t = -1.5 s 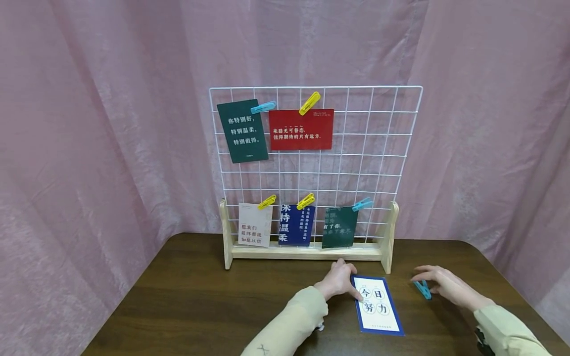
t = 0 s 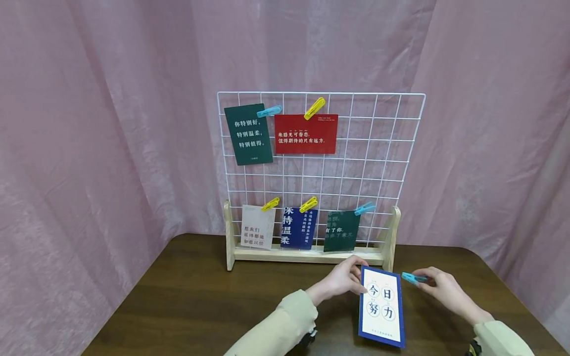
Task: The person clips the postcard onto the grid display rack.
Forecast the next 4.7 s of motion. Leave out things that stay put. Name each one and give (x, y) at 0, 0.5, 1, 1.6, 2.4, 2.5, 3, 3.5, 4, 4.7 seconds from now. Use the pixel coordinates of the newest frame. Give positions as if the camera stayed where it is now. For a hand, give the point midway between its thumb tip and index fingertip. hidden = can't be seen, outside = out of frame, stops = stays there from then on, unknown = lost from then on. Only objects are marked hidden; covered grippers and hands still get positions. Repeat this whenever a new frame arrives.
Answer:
white postcard with blue border: (381, 306) (360, 292) (353, 289) (339, 272) (333, 240) (332, 238) (336, 227) (333, 214) (331, 197) (335, 185)
light blue clothespin: (413, 279) (407, 270) (401, 264) (392, 257) (381, 247) (381, 245) (384, 220) (383, 199) (384, 183) (386, 160)
left hand: (363, 277) (345, 266) (338, 263) (324, 249) (314, 220) (314, 218) (316, 206) (314, 192) (312, 181) (314, 166)
right hand: (410, 278) (403, 269) (397, 263) (390, 257) (381, 247) (380, 246) (383, 220) (384, 199) (386, 184) (389, 162)

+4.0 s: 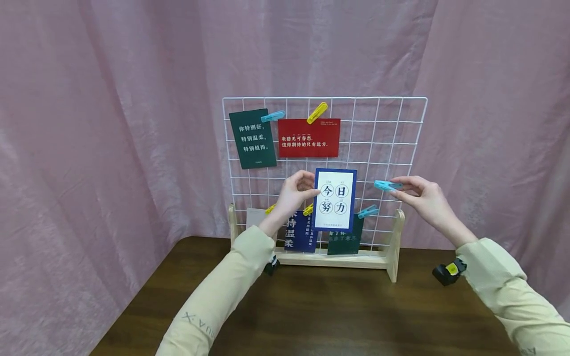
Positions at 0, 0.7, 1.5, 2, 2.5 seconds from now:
white postcard with blue border: (334, 200) (337, 188) (351, 171) (361, 156) (361, 151)
light blue clothespin: (387, 186) (389, 163) (398, 145) (398, 130) (395, 118)
left hand: (315, 184) (317, 169) (334, 162) (341, 150) (344, 146)
right hand: (389, 186) (391, 164) (401, 145) (403, 131) (402, 113)

